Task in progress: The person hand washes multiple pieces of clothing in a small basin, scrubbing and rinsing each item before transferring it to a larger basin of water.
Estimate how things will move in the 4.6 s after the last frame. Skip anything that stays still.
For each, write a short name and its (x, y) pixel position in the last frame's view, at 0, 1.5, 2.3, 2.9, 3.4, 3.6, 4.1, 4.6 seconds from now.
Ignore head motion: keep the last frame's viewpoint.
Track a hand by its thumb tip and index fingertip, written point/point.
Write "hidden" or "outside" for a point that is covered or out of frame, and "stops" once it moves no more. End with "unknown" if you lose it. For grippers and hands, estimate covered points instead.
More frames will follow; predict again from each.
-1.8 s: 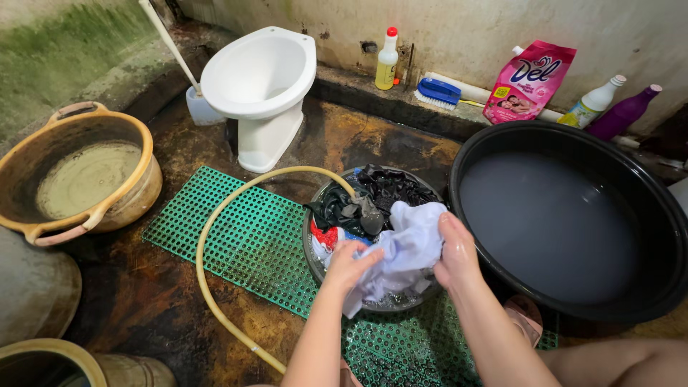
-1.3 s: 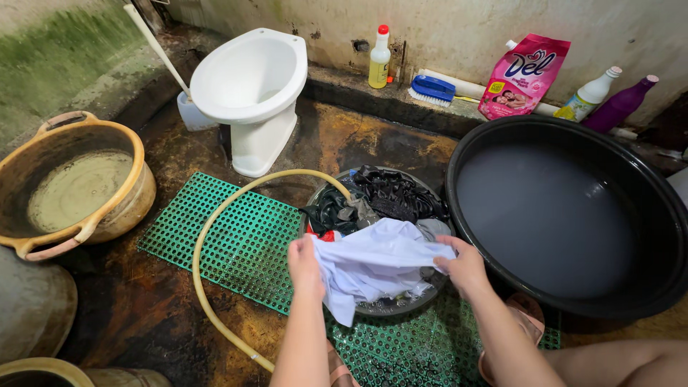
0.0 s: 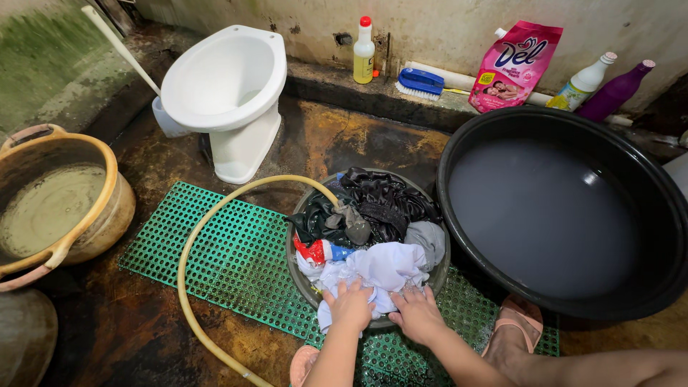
pale lavender-white garment: (378, 273) (378, 272) (396, 272) (412, 262) (410, 253) (408, 247) (414, 246) (393, 276)
left hand: (372, 309)/(371, 292) (372, 307)/(371, 293) (368, 264)/(366, 248) (433, 198)/(430, 193) (382, 269)/(368, 260) (356, 233)/(356, 231) (347, 215)/(341, 197) (352, 253)/(358, 248)
right hand: (392, 316)/(393, 293) (393, 316)/(393, 290) (412, 235)/(410, 228) (417, 249)/(443, 210) (435, 226)/(434, 212) (450, 219)/(449, 206) (484, 218)/(481, 211) (384, 280)/(385, 263)

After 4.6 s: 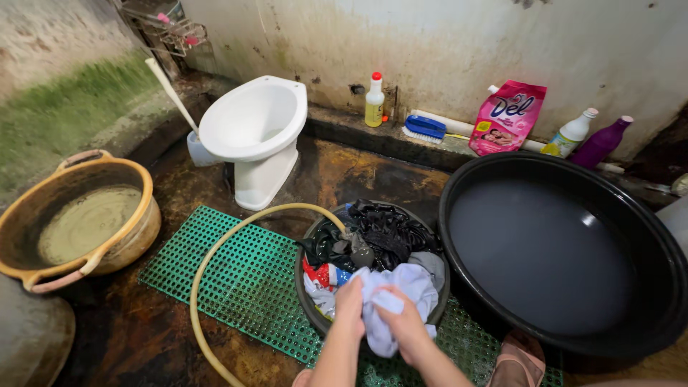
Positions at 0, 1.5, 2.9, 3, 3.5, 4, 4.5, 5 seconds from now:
pale lavender-white garment: (396, 297) (396, 302) (380, 308) (382, 312) (380, 308) (396, 290) (384, 302) (386, 305)
left hand: (358, 273)/(364, 269) (379, 310)/(378, 280) (378, 328)/(379, 308) (374, 326)/(380, 309) (374, 339)/(372, 307) (367, 276)/(371, 270) (375, 315)/(376, 302) (375, 330)/(376, 322)
right hand: (386, 299)/(389, 283) (399, 272)/(397, 273) (405, 320)/(401, 314) (409, 319)/(406, 319) (406, 318)/(408, 310) (415, 269)/(422, 261) (405, 320)/(398, 301) (407, 326)/(411, 321)

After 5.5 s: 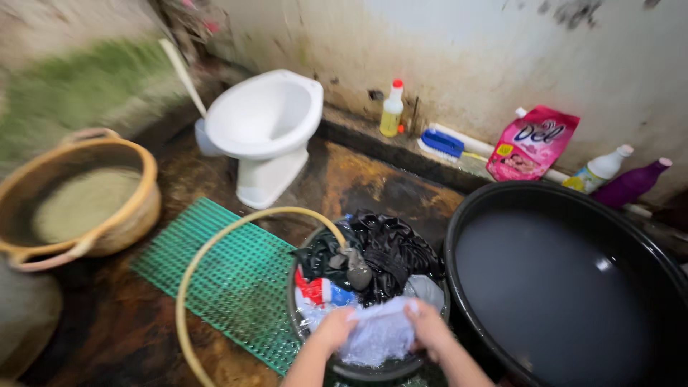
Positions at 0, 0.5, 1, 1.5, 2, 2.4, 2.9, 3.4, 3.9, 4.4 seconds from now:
pale lavender-white garment: (378, 331) (417, 270) (375, 354) (373, 356) (374, 358) (370, 326) (357, 356) (357, 315) (338, 341) (375, 352)
left hand: (358, 326)/(358, 318) (403, 171)/(387, 174) (368, 341)/(361, 324) (361, 374)/(374, 363) (362, 368)/(366, 352) (363, 295)/(365, 294) (350, 325)/(360, 330) (372, 317)/(376, 311) (343, 309)/(353, 310) (402, 329)/(406, 323)
right hand: (407, 306)/(399, 308) (501, 161)/(491, 159) (399, 347)/(409, 333) (391, 378)/(388, 374) (391, 364)/(394, 357) (396, 287)/(391, 281) (360, 323)/(363, 324) (404, 310)/(394, 304) (348, 324)/(356, 311) (422, 283)/(412, 266)

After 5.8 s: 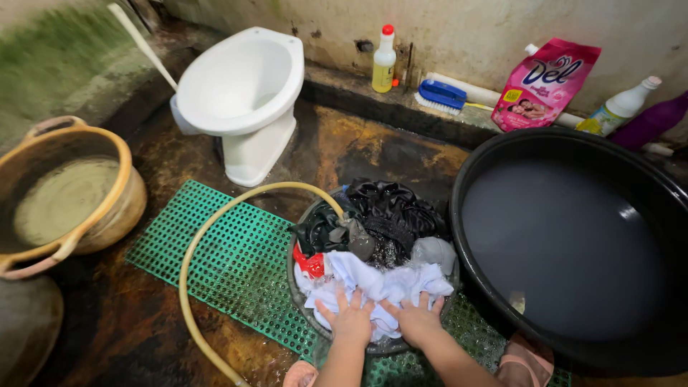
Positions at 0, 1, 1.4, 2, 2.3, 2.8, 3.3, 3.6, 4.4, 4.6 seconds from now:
pale lavender-white garment: (382, 290) (385, 298) (407, 268) (391, 297) (384, 296) (386, 302) (386, 295) (399, 268) (385, 287) (380, 293)
left hand: (368, 324)/(373, 303) (366, 319)/(367, 309) (396, 230)/(378, 227) (370, 312)/(366, 300) (371, 322)/(370, 310) (380, 320)/(378, 315) (350, 307)/(352, 301) (350, 214)/(347, 204) (374, 311)/(365, 280) (383, 337)/(378, 308)
right hand: (397, 325)/(384, 302) (415, 304)/(411, 292) (466, 201)/(465, 207) (418, 325)/(416, 277) (397, 328)/(398, 301) (394, 308)/(402, 291) (438, 290)/(430, 283) (483, 194)/(480, 182) (412, 289)/(412, 256) (397, 312)/(390, 287)

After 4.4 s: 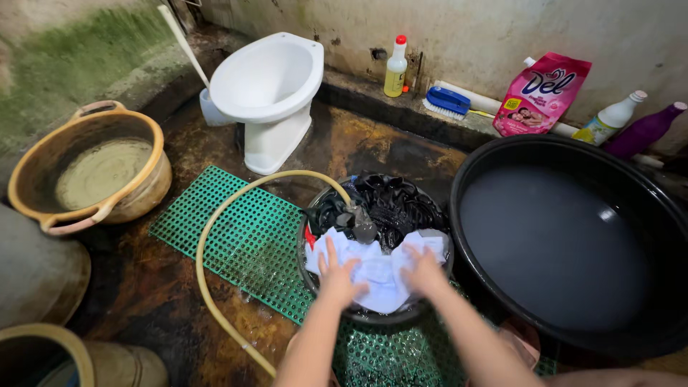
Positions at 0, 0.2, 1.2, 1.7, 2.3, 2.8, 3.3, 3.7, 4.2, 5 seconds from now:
pale lavender-white garment: (378, 271) (374, 279) (374, 277) (383, 238) (379, 267) (371, 287) (382, 278) (391, 204) (379, 282) (384, 260)
left hand: (366, 290)/(360, 262) (373, 316)/(371, 291) (363, 300)/(353, 291) (356, 207)/(352, 201) (371, 279)/(365, 270) (371, 303)/(366, 298) (375, 275)/(369, 275) (413, 126)/(400, 118) (378, 289)/(374, 265) (384, 291)/(359, 247)
right hand: (403, 274)/(405, 245) (388, 299)/(383, 276) (402, 283)/(393, 275) (452, 141)/(444, 126) (404, 268)/(395, 254) (387, 296)/(393, 297) (413, 256)/(398, 245) (421, 180)/(412, 90) (380, 295)/(374, 273) (389, 228)/(394, 229)

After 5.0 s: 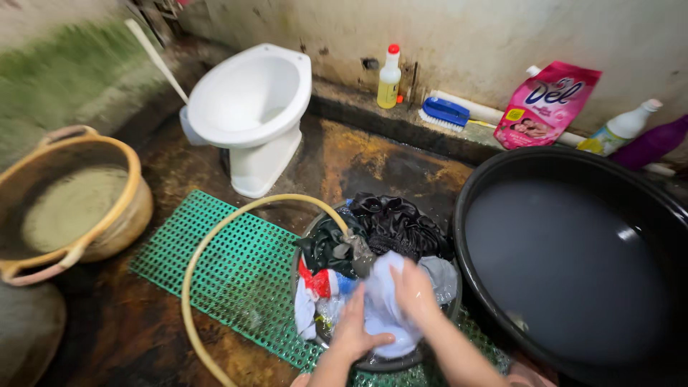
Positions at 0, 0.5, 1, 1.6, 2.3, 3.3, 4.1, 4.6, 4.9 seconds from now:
pale lavender-white garment: (387, 304) (418, 244) (399, 248) (379, 275) (369, 286) (383, 262) (388, 309) (459, 276) (604, 276)
left hand: (389, 342)/(358, 287) (345, 222)/(359, 208) (361, 297)/(349, 255) (326, 255)/(345, 247) (357, 261)/(359, 250) (376, 248)/(379, 222) (444, 370)/(437, 362) (441, 236)/(427, 236) (546, 193)/(536, 182)
right hand: (391, 268)/(397, 268) (481, 266)/(488, 240) (438, 231)/(423, 214) (404, 289)/(397, 257) (368, 261)/(355, 266) (408, 242)/(377, 242) (375, 306)/(370, 297) (514, 279)/(509, 260) (678, 307)/(681, 293)

